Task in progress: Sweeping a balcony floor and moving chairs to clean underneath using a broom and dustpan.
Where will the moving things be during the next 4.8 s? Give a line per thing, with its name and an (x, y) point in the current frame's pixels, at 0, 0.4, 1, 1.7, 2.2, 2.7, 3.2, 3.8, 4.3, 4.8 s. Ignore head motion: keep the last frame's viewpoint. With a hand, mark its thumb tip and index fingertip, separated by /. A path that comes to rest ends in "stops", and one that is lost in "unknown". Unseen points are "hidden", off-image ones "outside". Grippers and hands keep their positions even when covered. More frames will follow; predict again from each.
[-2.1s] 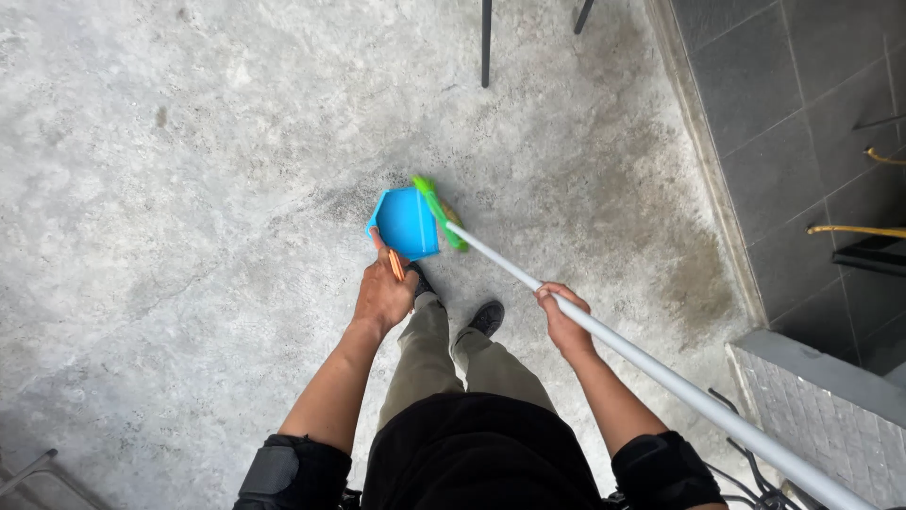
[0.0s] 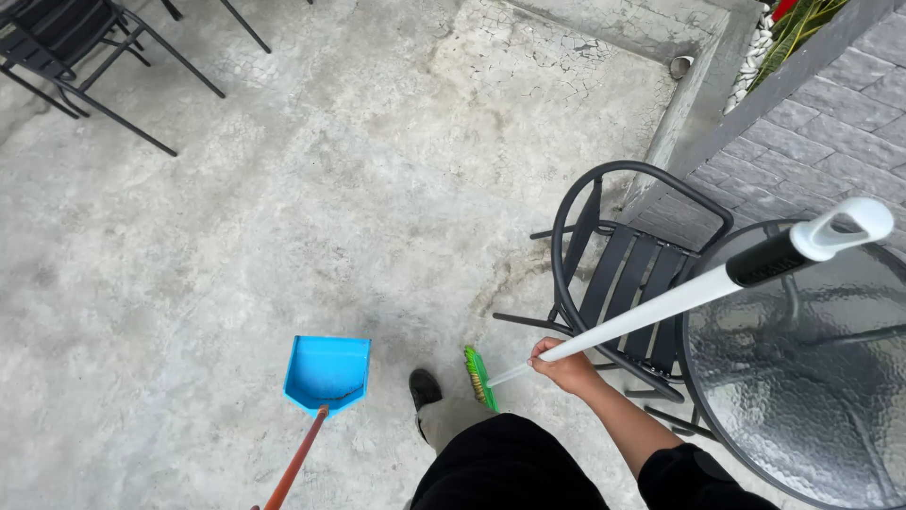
blue dustpan with orange handle: hidden hidden (418, 85) (548, 41) (615, 64) (631, 74) (625, 49) (614, 23) (582, 3) outside
green broom with long gray handle: (609, 331) (590, 299) (529, 301) (515, 257) (527, 254) (526, 123) (571, 149) (613, 114) (703, 101) (650, 75)
right hand: (528, 361)/(535, 358) (516, 293)/(517, 299) (507, 260)/(511, 266) (523, 239)/(520, 251) (540, 242)/(538, 249) (550, 121)/(552, 121) (584, 141)/(583, 150) (609, 99)/(609, 103) (675, 84)/(674, 88) (631, 69)/(628, 70)

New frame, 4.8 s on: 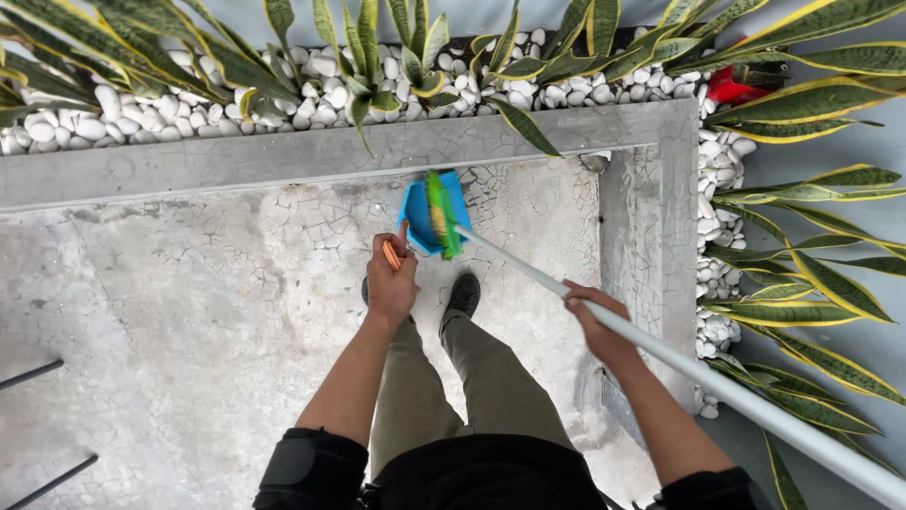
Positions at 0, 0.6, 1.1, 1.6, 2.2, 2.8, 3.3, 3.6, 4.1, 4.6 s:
blue dustpan with orange handle: (422, 217) (299, 239) (254, 271) (202, 297) (168, 340) (116, 361) (129, 372) (76, 397) (49, 467) (55, 460)
green broom with long gray handle: (602, 316) (534, 280) (517, 259) (392, 278) (333, 217) (170, 98) (152, 144) (49, 101) outside outside
left hand: (410, 257)/(401, 244) (283, 281)/(272, 264) (248, 327)/(235, 315) (214, 338)/(200, 329) (204, 352)/(188, 352) (135, 368)/(123, 369) (148, 381)/(137, 385) (124, 457)/(110, 464) (73, 472)/(67, 480) (78, 448)/(82, 453)
right hand: (571, 302)/(566, 297) (473, 252)/(469, 248) (476, 254)/(472, 249) (328, 290)/(324, 290) (286, 249)/(285, 247) (168, 162)/(178, 160) (159, 222)/(168, 225) (59, 141)/(79, 151) (1, 263)/(8, 261) outside

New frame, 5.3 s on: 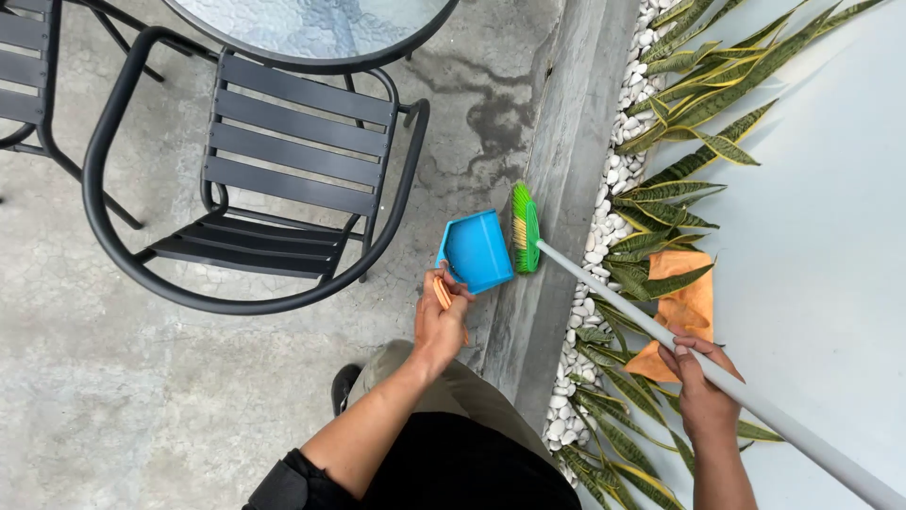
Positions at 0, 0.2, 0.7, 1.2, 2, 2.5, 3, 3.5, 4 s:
blue dustpan with orange handle: (476, 254) (486, 192) (471, 79) (464, 27) (458, 39) outside outside outside (469, 39)
green broom with long gray handle: (665, 337) (702, 272) (699, 89) outside outside outside outside outside outside
left hand: (459, 300)/(451, 286) (483, 241)/(473, 230) (486, 123)/(473, 120) (483, 101)/(471, 94) (476, 78)/(464, 78) (498, 66)/(484, 63) outside/(479, 6) (509, 42)/(498, 46) (539, 81)/(528, 88)
right hand: (681, 346)/(674, 342) (692, 265)/(687, 260) (677, 91)/(672, 86) outside outside outside outside outside outside

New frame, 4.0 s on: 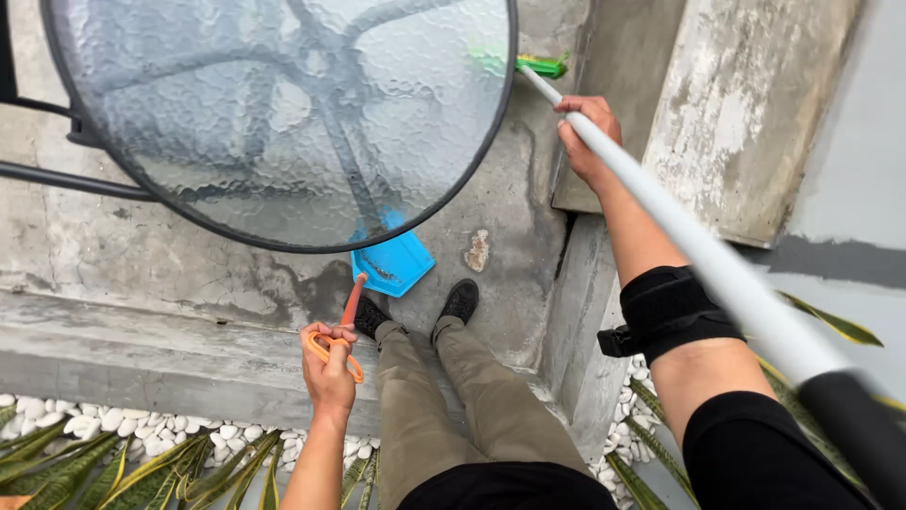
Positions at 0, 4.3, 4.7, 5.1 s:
blue dustpan with orange handle: (392, 264) hidden hidden outside
green broom with long gray handle: (623, 166) outside outside outside
right hand: (565, 129)/(559, 118) outside outside outside

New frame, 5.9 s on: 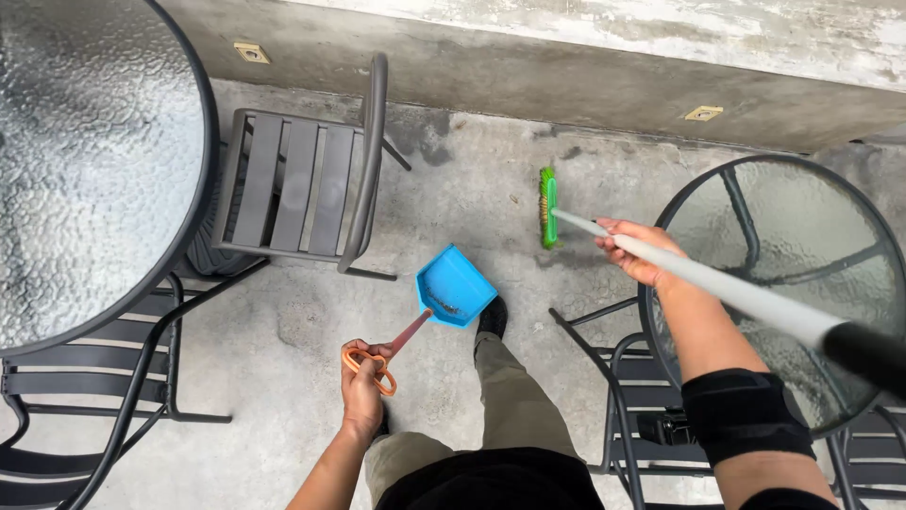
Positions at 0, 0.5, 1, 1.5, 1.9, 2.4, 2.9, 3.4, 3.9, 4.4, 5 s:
blue dustpan with orange handle: (454, 288) (453, 261) (453, 266) (439, 258) (440, 257) (435, 279) (418, 332) (389, 346) (373, 359) (364, 362) (354, 361)
green broom with long gray handle: (658, 258) (582, 281) (531, 390) (556, 281) (512, 364) (460, 289) (529, 308) (572, 334) (587, 382) (586, 366) (555, 373)
left hand: (375, 362)/(365, 346) (414, 333)/(403, 322) (426, 318)/(417, 309) (414, 326)/(412, 333) (428, 299)/(425, 310) (407, 406)/(407, 406) (413, 453)/(412, 455) (364, 441)/(367, 442) (362, 391)/(358, 394) (362, 386)/(354, 387) (383, 381)/(374, 383)
right hand: (611, 229)/(600, 221) (571, 279)/(572, 259) (585, 463)/(575, 438) (548, 273)/(552, 257) (575, 439)/(566, 407) (455, 294)/(448, 270) (546, 323)/(532, 301) (607, 362)/(599, 336) (607, 425)/(610, 396) (561, 372)/(557, 344) (524, 361)/(520, 358)

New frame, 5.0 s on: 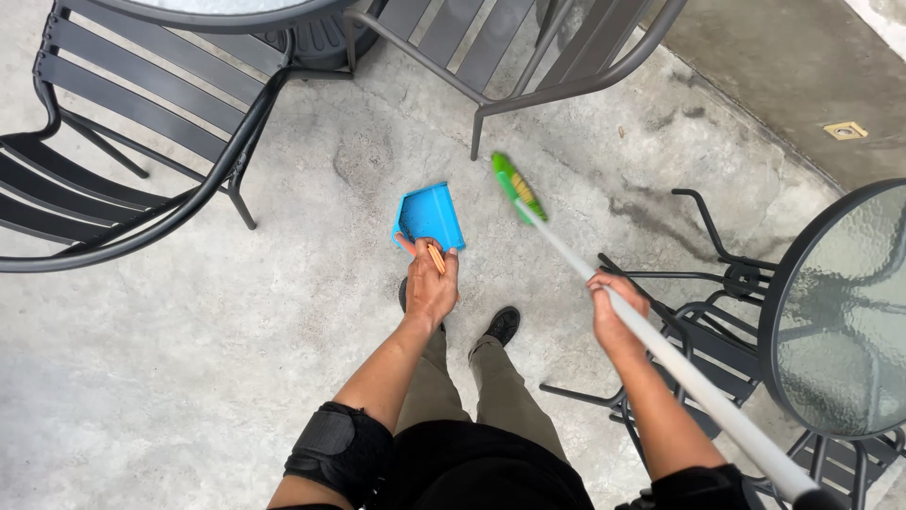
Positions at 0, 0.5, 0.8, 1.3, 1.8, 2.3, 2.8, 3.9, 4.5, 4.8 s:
blue dustpan with orange handle: (428, 220) (416, 226) (365, 246) (366, 247) (357, 251) (331, 279) (322, 288) (221, 299) (102, 293) outside
green broom with long gray handle: (623, 309) (623, 311) (601, 197) (573, 308) (576, 295) (457, 367) (506, 392) (361, 418) (177, 277) (31, 138)
left hand: (452, 250)/(438, 249) (424, 257)/(411, 254) (355, 291)/(349, 293) (367, 271)/(356, 272) (298, 293)/(294, 293) (302, 280)/(296, 283) (252, 319)/(252, 315) (210, 330)/(204, 328) (29, 419)/(28, 411) outside
right hand: (596, 287)/(591, 283) (617, 309)/(606, 306) (576, 195)/(562, 183) (547, 293)/(538, 291) (531, 272)/(521, 270) (428, 342)/(423, 342) (504, 391)/(493, 377) (345, 411)/(340, 409) (152, 288)/(157, 271) outside

